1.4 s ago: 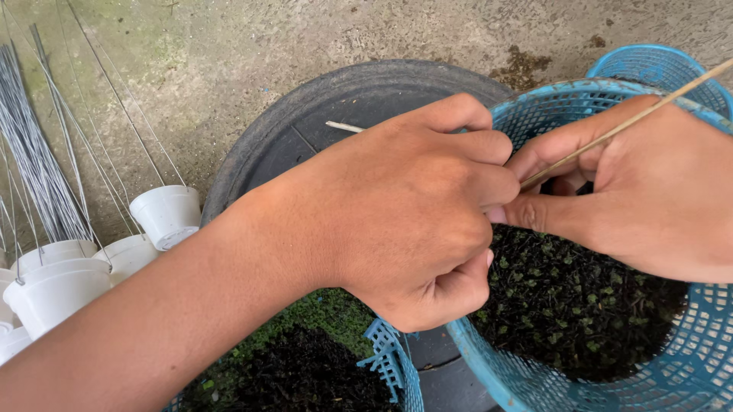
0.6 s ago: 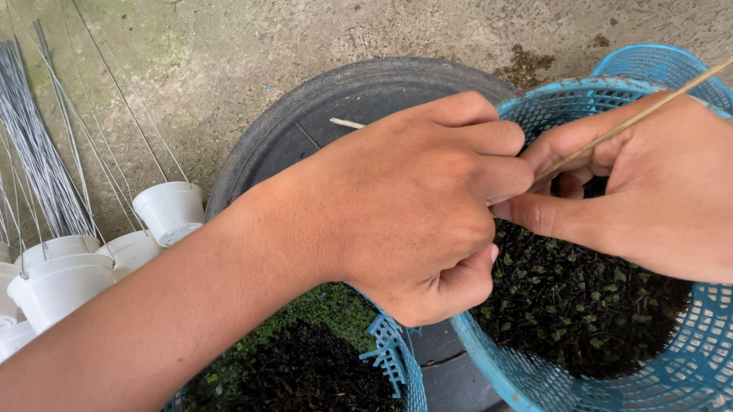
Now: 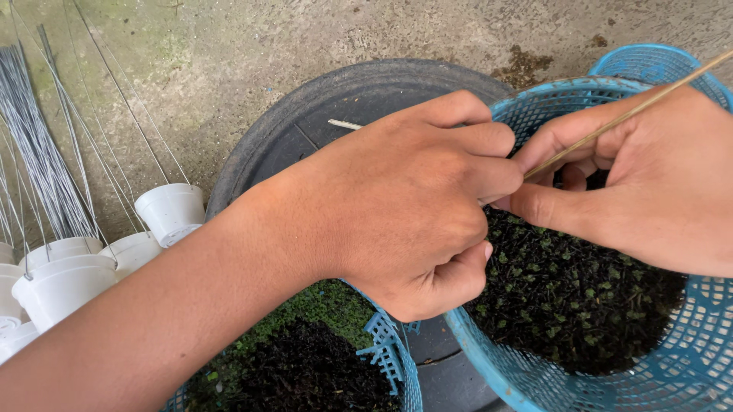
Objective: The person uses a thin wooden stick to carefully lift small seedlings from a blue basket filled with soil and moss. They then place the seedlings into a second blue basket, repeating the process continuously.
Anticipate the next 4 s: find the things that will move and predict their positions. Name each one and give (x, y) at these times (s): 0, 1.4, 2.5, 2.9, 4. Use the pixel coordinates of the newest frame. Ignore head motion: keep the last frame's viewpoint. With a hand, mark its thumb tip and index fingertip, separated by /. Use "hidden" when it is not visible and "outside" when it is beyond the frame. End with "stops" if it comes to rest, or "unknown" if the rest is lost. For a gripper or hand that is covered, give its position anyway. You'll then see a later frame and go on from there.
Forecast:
thin brown wooden stick: (625, 116) (398, 192) (436, 266) (432, 266) (428, 265)
left hand: (473, 269)/(431, 245) (221, 411)/(228, 388) outside outside outside
right hand: (510, 202)/(520, 191) (318, 295)/(311, 270) (367, 297)/(367, 281) (365, 296)/(362, 275) (367, 291)/(363, 268)

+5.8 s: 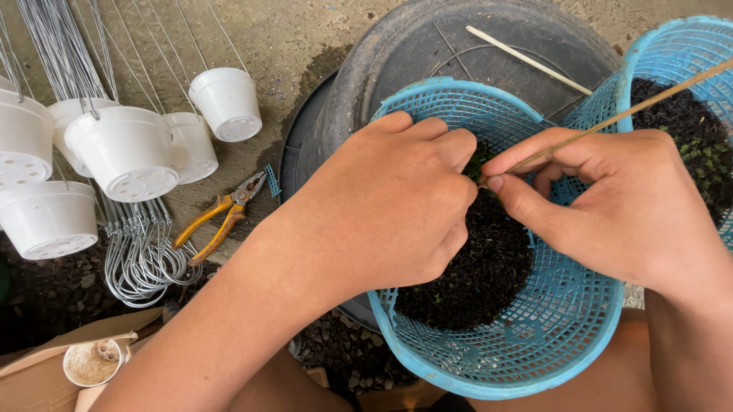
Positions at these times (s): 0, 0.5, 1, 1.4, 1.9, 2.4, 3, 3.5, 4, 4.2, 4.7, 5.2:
thin brown wooden stick: (610, 120) (612, 115) (610, 125) (607, 121) (612, 112) (615, 109) (609, 111) (611, 98) (605, 100) (601, 97) (605, 93) (607, 93)
right hand: (504, 191)/(498, 167) (503, 185)/(496, 163) (493, 197)/(490, 180) (492, 196)/(492, 175) (498, 194)/(491, 174) (498, 186)/(490, 169) (487, 191)/(485, 174) (492, 191)/(485, 176) (487, 189)/(484, 174) (493, 192)/(482, 177) stops

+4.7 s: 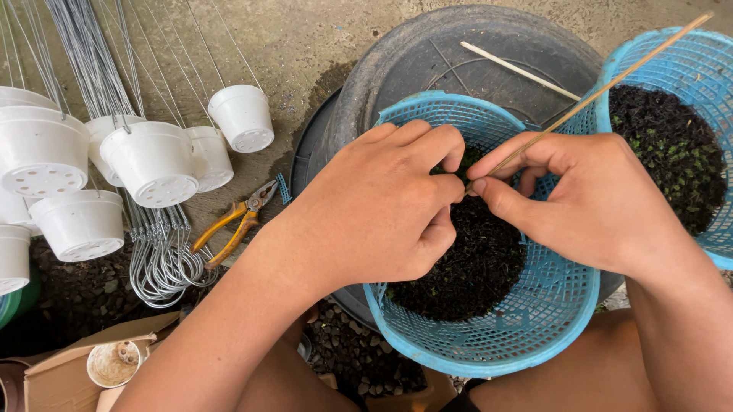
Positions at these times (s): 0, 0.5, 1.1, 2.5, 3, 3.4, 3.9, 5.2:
thin brown wooden stick: (589, 100) (591, 99) (599, 101) outside outside outside hidden (613, 135)
left hand: (443, 218)/(437, 214) (441, 219)/(433, 217) (436, 217)/(427, 215) (585, 109)/(602, 92) (615, 114)/(617, 97) (629, 108)/(625, 93) (666, 80)/(671, 56) (440, 217)/(434, 203)
right hand: (490, 193)/(482, 179) (489, 193)/(482, 180) (493, 187)/(484, 173) (649, 93)/(648, 78) (639, 101)/(637, 82) (630, 110)/(633, 90) (686, 92)/(682, 81) (524, 189)/(532, 185)

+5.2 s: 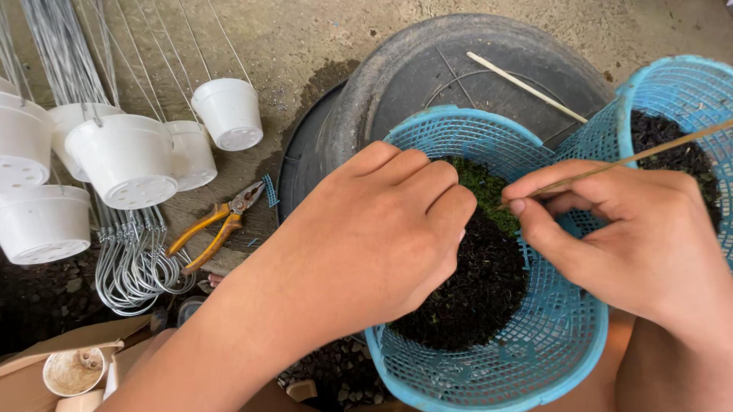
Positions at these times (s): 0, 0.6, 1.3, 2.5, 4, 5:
thin brown wooden stick: (622, 162) (607, 179) (601, 184) (600, 187) (604, 172) (604, 165)
left hand: (447, 241)/(442, 226) (449, 248)/(450, 234) (442, 246)/(443, 239) (445, 242)/(440, 240) (464, 239)/(461, 231) (463, 246)/(455, 245)
right hand: (527, 211)/(536, 207) (522, 201)/(524, 190) (521, 208)/(518, 192) (520, 210)/(521, 194) (517, 204)/(523, 196) (516, 213)/(549, 234)

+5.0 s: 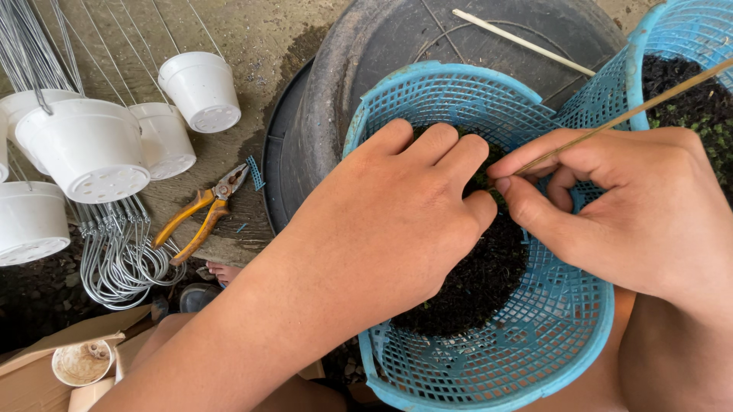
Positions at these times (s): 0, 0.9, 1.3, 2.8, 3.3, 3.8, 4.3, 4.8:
thin brown wooden stick: (613, 122) (616, 115) (618, 111) (637, 95) (622, 99) (615, 100) (588, 99) (567, 113)
left hand: (455, 223)/(447, 223) (451, 225)/(442, 227) (453, 223)/(445, 223) (447, 223)/(449, 216) (446, 226)/(445, 219) (442, 230)/(456, 212) (430, 223)/(454, 204) (424, 220)/(442, 203)
right hand: (514, 183)/(550, 203) (513, 189)/(511, 174) (506, 190)/(505, 169) (506, 187)/(500, 167) (501, 186)/(497, 166) (500, 183)/(489, 165) (493, 174)/(485, 160) (485, 184)/(476, 168)

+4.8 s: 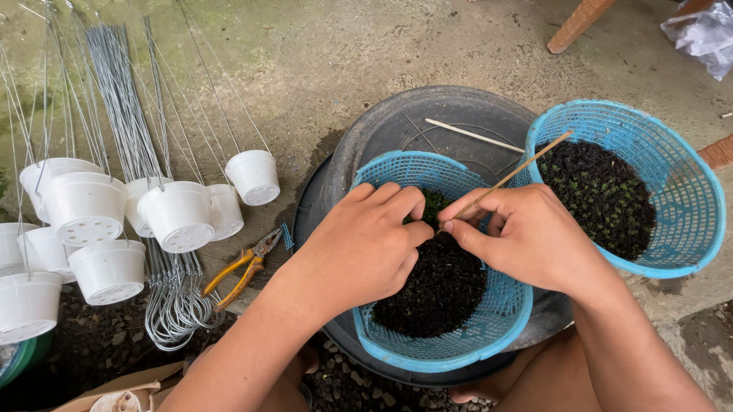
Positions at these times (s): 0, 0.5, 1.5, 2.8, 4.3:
thin brown wooden stick: (505, 180) (508, 179) (517, 168) (509, 179) (511, 187)

